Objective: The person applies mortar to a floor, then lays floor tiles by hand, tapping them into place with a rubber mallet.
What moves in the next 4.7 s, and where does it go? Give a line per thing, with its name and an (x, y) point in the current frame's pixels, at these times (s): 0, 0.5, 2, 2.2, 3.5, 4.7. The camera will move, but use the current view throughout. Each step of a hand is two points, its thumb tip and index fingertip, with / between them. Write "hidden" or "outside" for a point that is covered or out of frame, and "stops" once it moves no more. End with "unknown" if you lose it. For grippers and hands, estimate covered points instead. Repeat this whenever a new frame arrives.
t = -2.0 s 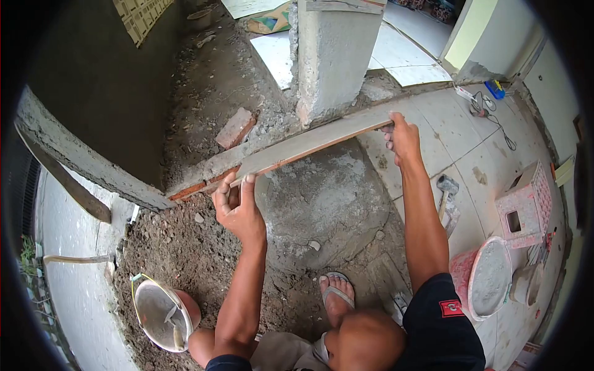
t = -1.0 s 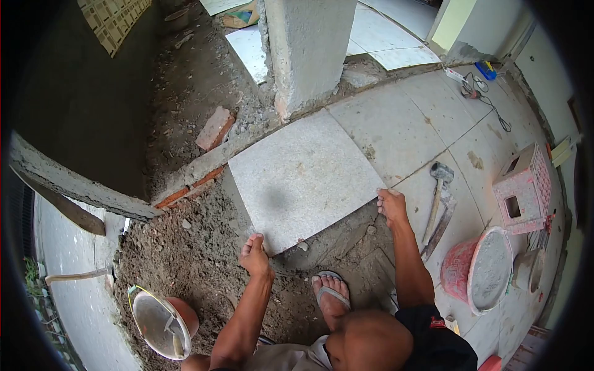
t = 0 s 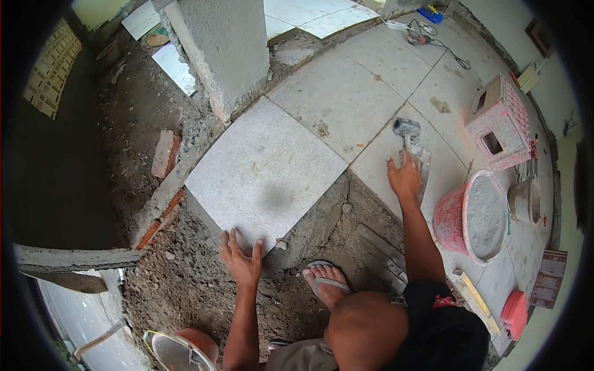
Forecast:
rubber mallet with wooden handle: (407, 143) (408, 141) (340, 134) (345, 144) (328, 149) (293, 160)
left hand: (258, 242)/(234, 233) (292, 234)/(258, 200) (285, 192)/(255, 169) unknown
right hand: (387, 162)/(399, 157) (403, 167)/(412, 163) (342, 175)/(341, 184) (348, 186)/(348, 194) (337, 192)/(341, 185) (310, 184)/(311, 169)

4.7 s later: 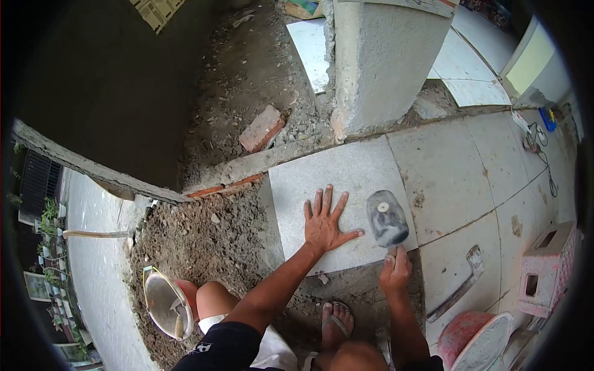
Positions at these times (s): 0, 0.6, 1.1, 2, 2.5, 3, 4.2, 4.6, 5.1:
rubber mallet with wooden handle: (391, 237) (372, 210) (394, 220) (396, 203) (400, 213) (395, 210) (394, 197) (393, 198) (400, 242)
left hand: (360, 235)/(345, 193) (363, 235)/(344, 194) (370, 230)/(348, 183) (383, 227)/(367, 177) unknown
right hand: (386, 254)/(394, 240) (378, 245)/(388, 227) (391, 248)/(402, 228) (396, 242)/(408, 223) (399, 246)/(412, 229) (396, 245)/(411, 228) (393, 238)/(404, 225) (394, 242)/(406, 227) (398, 275)/(411, 261)

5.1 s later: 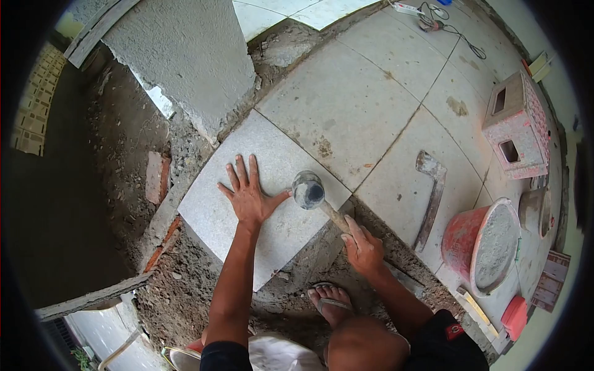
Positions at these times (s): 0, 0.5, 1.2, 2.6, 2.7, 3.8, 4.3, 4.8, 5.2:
rubber mallet with wooden handle: (324, 205) (325, 203) (319, 202) (323, 218) (302, 216) (273, 188) (283, 177) (290, 188) (315, 200)
right hand: (344, 236)/(348, 216) (345, 233)/(349, 213) (343, 236)/(346, 217) (337, 250)/(340, 230) (328, 247)/(331, 229) (305, 219)/(307, 203) (311, 211)/(314, 193) (319, 220)/(321, 204) (338, 232)/(341, 216)

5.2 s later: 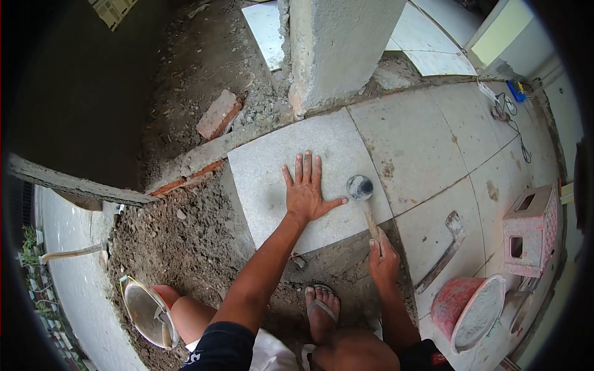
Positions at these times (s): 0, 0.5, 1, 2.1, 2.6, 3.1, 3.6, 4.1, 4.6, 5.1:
rubber mallet with wooden handle: (367, 207) (368, 218) (365, 209) (358, 164) (359, 172) (351, 149) (349, 151) (429, 177) (424, 184) (424, 184)
long rectangular mortar float: (371, 313) (371, 313) (371, 313) (371, 313) (371, 313) (371, 313) (371, 313) (371, 313) (371, 313) (385, 310)
right hand: (373, 242)/(380, 231) (378, 253)/(385, 240) (375, 244)/(382, 230) (372, 206)/(378, 193) (373, 211)/(380, 199) (364, 190)/(369, 181) (364, 189)/(368, 182) (426, 213)/(435, 207) (376, 315)/(387, 305) (379, 314)/(395, 311)

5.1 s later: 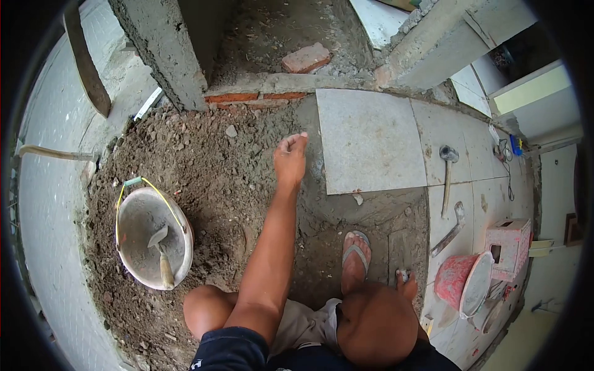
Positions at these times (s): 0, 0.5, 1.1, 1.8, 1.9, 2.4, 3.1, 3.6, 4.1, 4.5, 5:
long rectangular mortar float: (402, 271) (396, 251) (275, 193) (303, 136) (303, 141) (292, 144) (301, 139) (303, 133) (300, 136) (288, 140) (304, 135)
left hand: (305, 134)/(300, 137) (280, 127)/(292, 130) (101, 149)/(116, 136) (130, 126)/(145, 117) (143, 116)/(160, 108) (134, 122)/(152, 112) (132, 129)/(149, 118) (138, 124)/(156, 116) stops
right hand: (399, 273)/(410, 273) (397, 266)/(407, 260) (274, 190)/(278, 192) (306, 128)/(307, 132) (305, 134)/(305, 138) (298, 136)/(297, 138) (302, 133)/(301, 136) (302, 130)/(303, 135) (303, 131)/(302, 135) (297, 134)/(296, 138) (302, 128)/(301, 133)

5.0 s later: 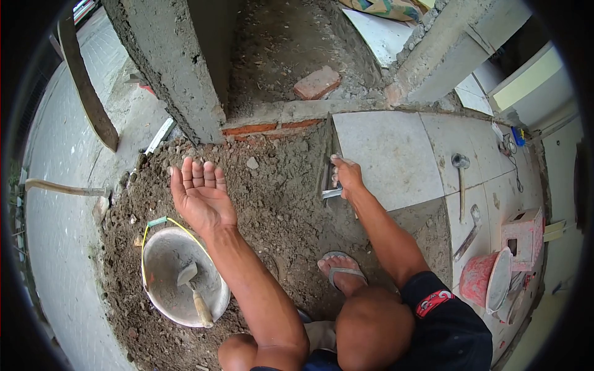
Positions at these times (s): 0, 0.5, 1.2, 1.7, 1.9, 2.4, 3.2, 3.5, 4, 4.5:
long rectangular mortar float: (329, 163) (330, 164) (303, 179) (327, 170) (321, 169) (331, 167) (326, 171) (326, 172) (332, 174) (333, 176)
left hand: (171, 170)/(188, 159) (169, 170)/(186, 161) (168, 173)/(184, 163) (155, 181)/(172, 170) (150, 182)/(167, 170) (164, 173)/(181, 162) (98, 228)/(106, 210) (102, 225)/(111, 205) (106, 218)/(116, 198) (111, 212)/(122, 193)
right hand: (328, 157)/(327, 162) (331, 158)/(330, 162) (309, 177)/(309, 179) (329, 162)/(328, 167) (323, 163)/(322, 167) (329, 164)/(328, 169) (323, 167)/(322, 170) (323, 165)/(323, 168) (330, 167)/(330, 172) (333, 169)/(332, 175)

